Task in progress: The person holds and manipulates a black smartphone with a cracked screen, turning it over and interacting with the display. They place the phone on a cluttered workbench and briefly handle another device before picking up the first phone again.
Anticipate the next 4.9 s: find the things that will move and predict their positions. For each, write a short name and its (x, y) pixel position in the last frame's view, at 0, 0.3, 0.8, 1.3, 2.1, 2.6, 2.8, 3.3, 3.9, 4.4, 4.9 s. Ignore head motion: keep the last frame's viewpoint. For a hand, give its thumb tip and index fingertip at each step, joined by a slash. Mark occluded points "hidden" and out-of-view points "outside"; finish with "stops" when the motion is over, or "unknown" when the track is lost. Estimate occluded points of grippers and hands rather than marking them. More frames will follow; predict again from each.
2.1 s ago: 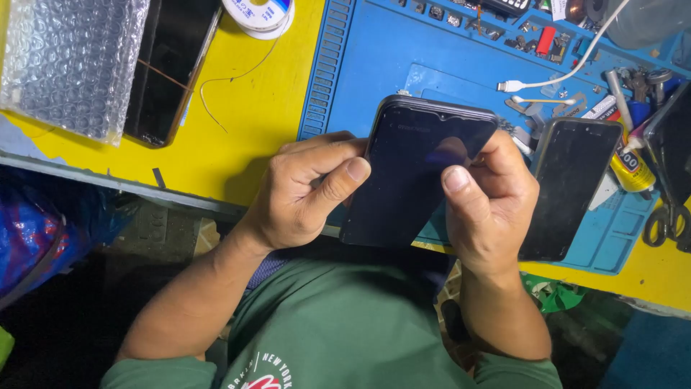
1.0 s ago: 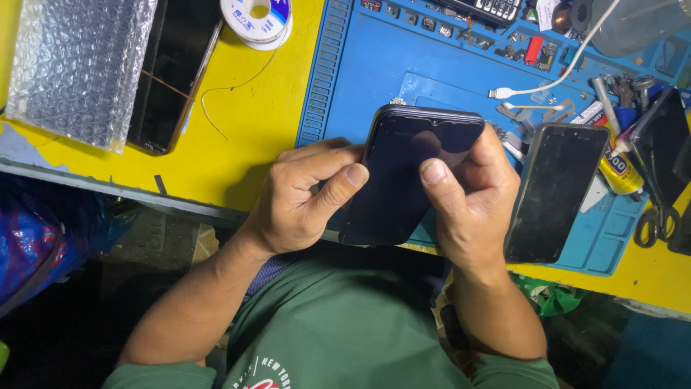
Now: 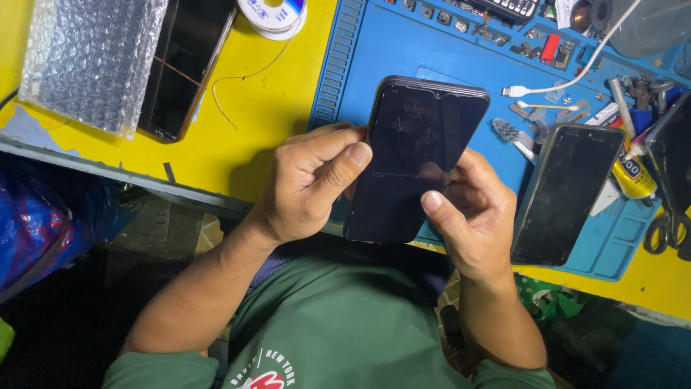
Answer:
right hand: (428, 193)/(436, 140) (428, 190)/(437, 141) (437, 185)/(441, 142) (452, 150)/(456, 117) (451, 149)/(456, 118) (448, 146)/(456, 116) (448, 145)/(455, 117) (450, 147)/(453, 123) (464, 149)/(458, 124) (483, 135)/(465, 112) (473, 143)/(466, 110)

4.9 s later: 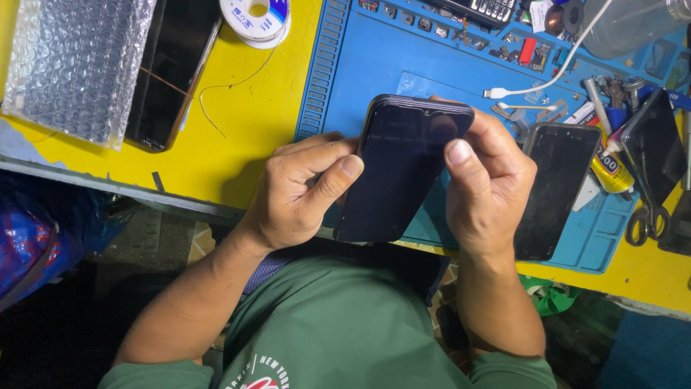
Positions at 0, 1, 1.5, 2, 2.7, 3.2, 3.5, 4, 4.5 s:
black smartphone with notched screen: (398, 166) (393, 156) (397, 160) (405, 160) (425, 146) (421, 144) (405, 143) (367, 131) (358, 130)
black smartphone in grey-green case: (551, 192) (551, 192) (551, 192) (551, 192) (551, 192) (551, 192) (551, 192) (548, 195) (571, 200)
left hand: (355, 161)/(336, 194) (343, 148)/(334, 178) (349, 154)/(332, 187) (353, 163)/(357, 180) (362, 225)/(370, 137) (361, 218)/(367, 135) (354, 190)/(367, 135) (330, 173)/(339, 121) (323, 171)/(331, 118)
right hand: (456, 143)/(448, 112) (372, 230)/(395, 156) (382, 234)/(402, 155) (391, 235)/(408, 161) (409, 226)/(426, 153) (419, 214)/(414, 152) (411, 216)/(408, 161) (576, 182)/(588, 157) (533, 183)/(593, 147)

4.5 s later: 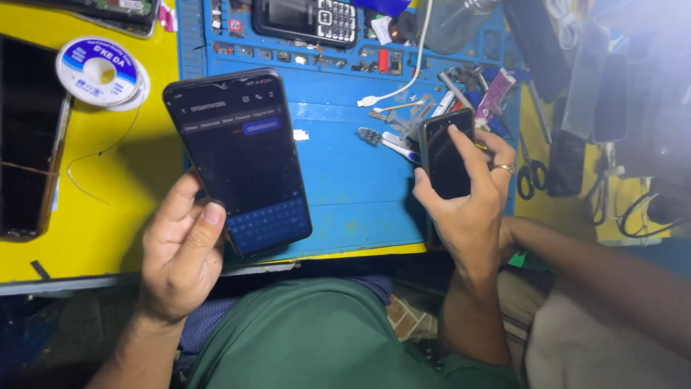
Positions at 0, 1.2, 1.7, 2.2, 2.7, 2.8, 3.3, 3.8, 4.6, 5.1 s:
black smartphone with notched screen: (243, 163) (286, 173) (292, 169) (294, 167) (295, 167) (296, 168) (291, 166) stops
black smartphone in grey-green case: (453, 176) (438, 171) stops
left hand: (215, 211)/(214, 158) (241, 223)/(252, 172) (252, 244)/(248, 169) (261, 252)/(240, 167) (261, 246)/(245, 174) (263, 247)/(244, 174) (270, 239)/(242, 172) (272, 243)/(242, 176) (275, 235)/(242, 173) (265, 241)/(240, 174)
right hand: (421, 170)/(452, 129) (395, 196)/(403, 150) (309, 240)/(305, 181) (315, 229)/(305, 177) (299, 233)/(304, 176) (298, 228)/(304, 177) (315, 233)/(301, 184) (295, 228)/(300, 180) (307, 233)/(300, 179) (303, 234)/(299, 183)

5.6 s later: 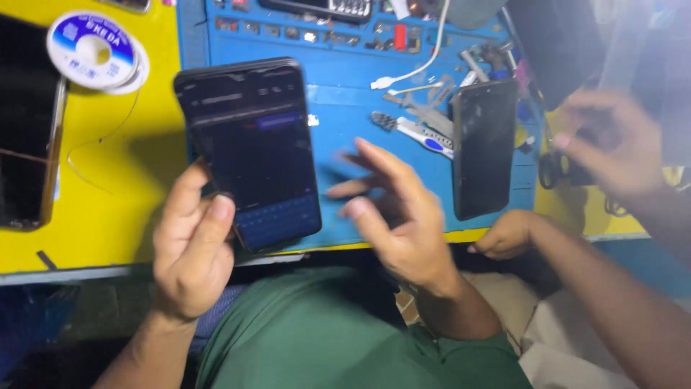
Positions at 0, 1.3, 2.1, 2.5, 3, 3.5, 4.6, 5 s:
black smartphone with notched screen: (256, 155) (288, 152) (291, 146) (296, 148) (292, 149) stops
left hand: (223, 203)/(224, 152) (237, 204)/(254, 153) (233, 199)/(248, 149) (240, 204)/(251, 154) (238, 203)/(252, 151) (233, 200)/(249, 147) (233, 200)/(252, 149) (231, 198)/(257, 158)
right hand: (362, 197)/(364, 144) (303, 226)/(299, 157) (320, 225)/(301, 152) (301, 220)/(303, 154) (306, 223)/(304, 152) (309, 225)/(300, 149) (311, 227)/(298, 155) (312, 227)/(299, 160)

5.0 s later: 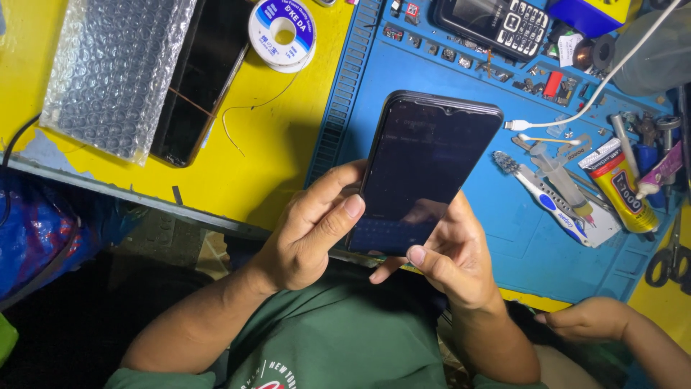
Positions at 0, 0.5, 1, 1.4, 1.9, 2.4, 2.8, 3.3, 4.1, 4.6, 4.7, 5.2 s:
left hand: (357, 203)/(384, 170) (356, 203)/(385, 172) (357, 201)/(384, 167) (357, 202)/(383, 168) (355, 203)/(384, 172) (362, 212)/(388, 169) (370, 235)/(383, 166) (368, 235)/(382, 165) (370, 231)/(385, 169) (371, 230)/(385, 169) (370, 229)/(385, 166) (381, 231)/(378, 164)
right hand: (411, 250)/(415, 180) (410, 251)/(415, 183) (411, 251)/(413, 186) (411, 252)/(413, 186) (410, 252)/(413, 184) (409, 244)/(416, 173) (400, 235)/(416, 182) (412, 234)/(416, 184) (410, 239)/(410, 186) stops

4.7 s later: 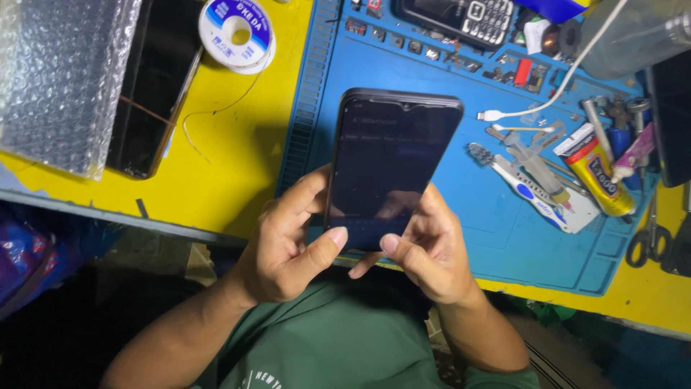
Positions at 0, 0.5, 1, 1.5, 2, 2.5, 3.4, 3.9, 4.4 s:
right hand: (384, 239)/(383, 188) (383, 239)/(389, 187) (385, 241)/(391, 169) (384, 241)/(386, 178) (384, 241)/(387, 174) stops

